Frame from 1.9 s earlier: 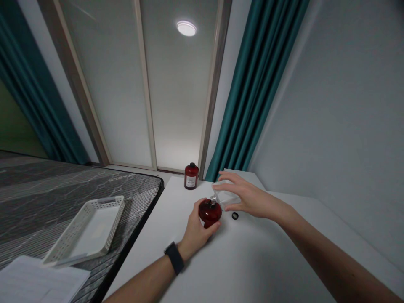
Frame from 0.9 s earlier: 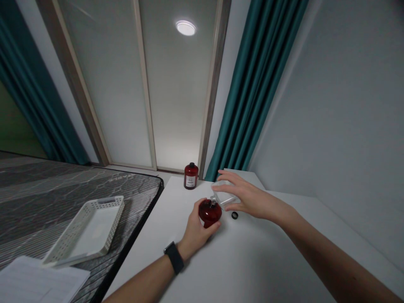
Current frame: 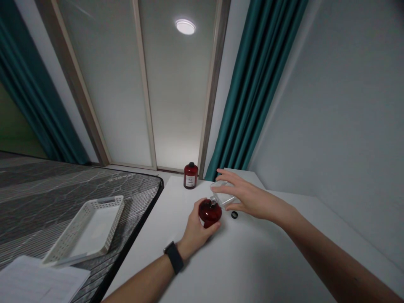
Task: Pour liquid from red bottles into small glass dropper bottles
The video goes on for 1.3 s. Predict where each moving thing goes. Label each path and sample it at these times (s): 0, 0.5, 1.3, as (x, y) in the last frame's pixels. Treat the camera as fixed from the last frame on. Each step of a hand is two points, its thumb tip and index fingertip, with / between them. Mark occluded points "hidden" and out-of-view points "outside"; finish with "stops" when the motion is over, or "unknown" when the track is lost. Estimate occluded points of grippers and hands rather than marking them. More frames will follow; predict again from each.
small clear glass bottle: (225, 196) (225, 196) (235, 201)
right hand: (226, 208)/(211, 192) (227, 209)/(211, 194) (233, 212)/(231, 184)

